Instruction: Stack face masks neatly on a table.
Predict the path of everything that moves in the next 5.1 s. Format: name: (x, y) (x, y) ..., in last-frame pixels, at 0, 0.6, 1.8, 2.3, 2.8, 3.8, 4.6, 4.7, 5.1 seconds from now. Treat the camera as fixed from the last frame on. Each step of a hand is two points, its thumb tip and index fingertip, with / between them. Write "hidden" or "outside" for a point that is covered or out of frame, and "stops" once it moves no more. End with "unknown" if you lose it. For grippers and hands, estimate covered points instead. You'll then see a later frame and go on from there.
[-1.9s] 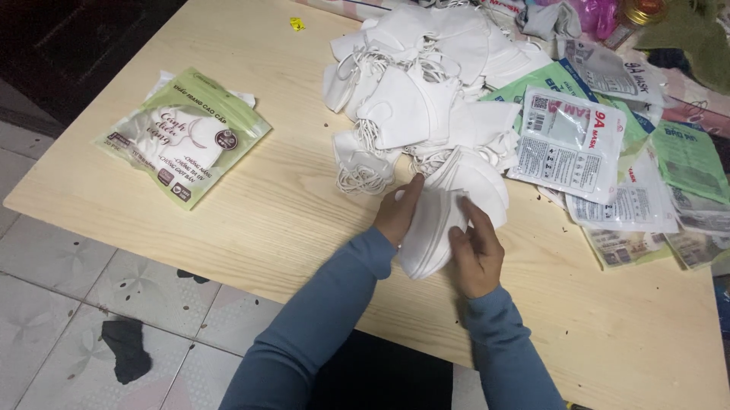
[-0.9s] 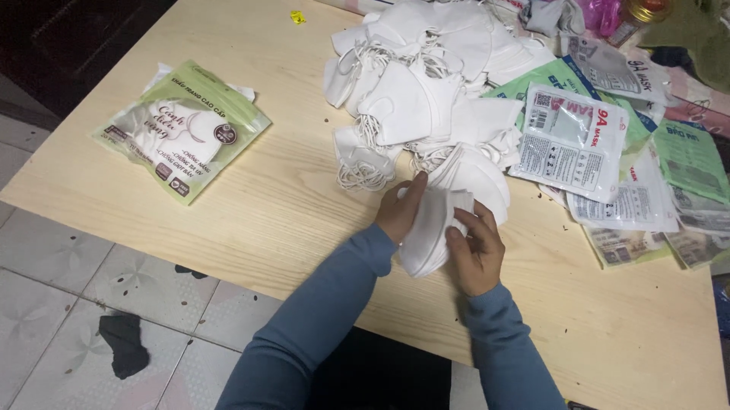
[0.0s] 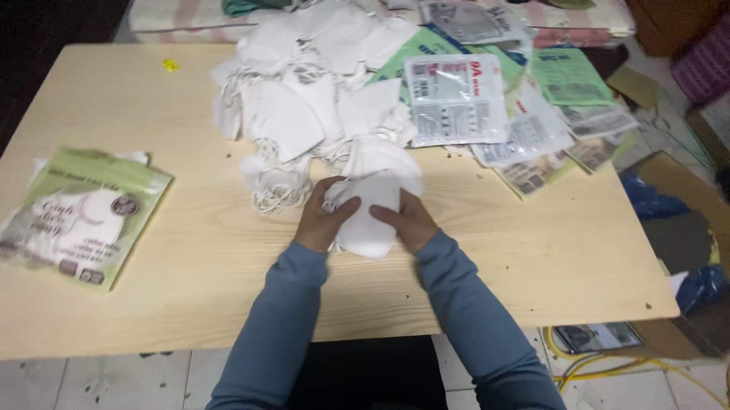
stack of white face masks: (365, 216) (398, 230) (379, 262) (444, 251) (531, 263) (382, 275) (391, 283) (390, 281) (352, 270)
white 9A mask bag with red lettering: (455, 99) (455, 99) (418, 117) (259, 310) (285, 254) (339, 245) (320, 271) (320, 261) (315, 276)
left hand: (359, 199)/(344, 179) (327, 201)/(330, 190) (361, 167)/(369, 145) (224, 362)/(248, 326) (352, 262)/(328, 232) (377, 267)/(377, 246) (371, 294)/(377, 257) (372, 293)/(379, 255) (375, 303)/(387, 266)
right hand: (366, 210)/(371, 185) (396, 224)/(388, 202) (379, 254)/(373, 238) (448, 244)/(446, 234) (536, 259)/(544, 244) (386, 263)/(387, 245) (382, 272)/(391, 251) (377, 279)/(383, 259) (357, 298)/(358, 277)

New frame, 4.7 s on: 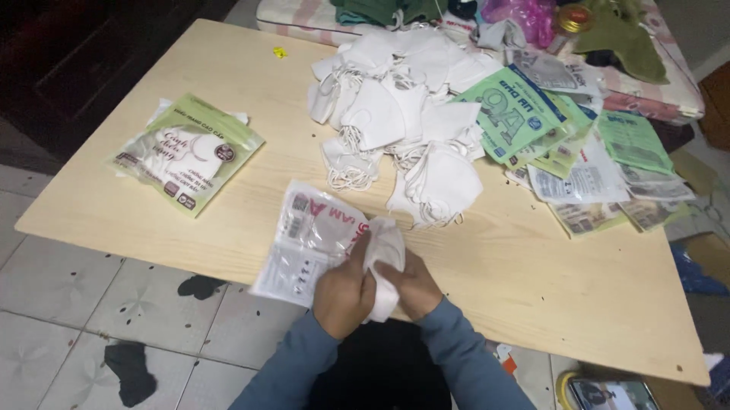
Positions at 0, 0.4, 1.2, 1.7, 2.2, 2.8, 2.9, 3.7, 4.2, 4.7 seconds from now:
stack of white face masks: (383, 264) (347, 259) (337, 252) hidden hidden hidden hidden hidden hidden hidden
white 9A mask bag with red lettering: (316, 245) (310, 259) (336, 256) (359, 272) (288, 250) (228, 160) stops
small stack of white face masks: hidden hidden hidden (440, 181) (440, 181) (440, 181) (440, 181) (417, 198) (410, 191) (409, 192)
white folded face mask: hidden hidden hidden hidden hidden hidden hidden (453, 165) (459, 176) (436, 198)
left hand: (367, 271)/(369, 236) (370, 280)/(378, 244) (380, 300)/(387, 262) (366, 301)/(360, 269) (274, 242)/(257, 238) (367, 162)/(362, 146) (396, 167)/(384, 146) (400, 167)/(408, 166) (394, 163)/(398, 160) (407, 160)/(410, 164)
right hand: (371, 262)/(375, 246) (354, 284)/(353, 266) (342, 275)/(342, 260) (338, 279)/(335, 263) (381, 245)/(376, 231) (445, 187)/(462, 159) (445, 184)/(460, 160) (448, 184)/(466, 166) (466, 179)/(475, 175) (450, 183)/(456, 178)

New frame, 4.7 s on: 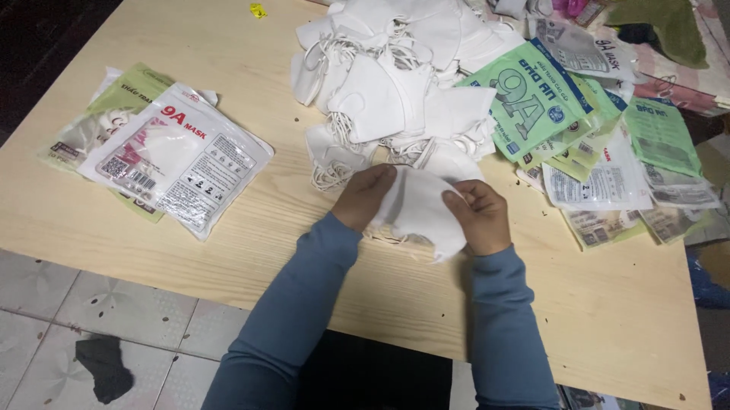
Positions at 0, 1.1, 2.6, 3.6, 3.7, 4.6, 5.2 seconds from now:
white folded face mask: (454, 164) (465, 177) hidden hidden hidden hidden hidden
white folded face mask: hidden hidden (453, 176) (423, 206) (418, 207) hidden hidden
white folded face mask: hidden hidden hidden (454, 162) (454, 162) (453, 177) (442, 195)
left hand: (396, 166)/(401, 167) (369, 158)/(371, 159) (387, 174)/(392, 169) (390, 168)/(393, 160) (392, 168)/(396, 162) (379, 169)/(381, 161) (381, 168)/(381, 161)
right hand: (446, 193)/(454, 187) (490, 175)/(498, 173) (468, 185)/(482, 175) (448, 190)/(453, 188) (444, 191)/(450, 189) (470, 186)/(485, 179) (472, 181)/(481, 178)

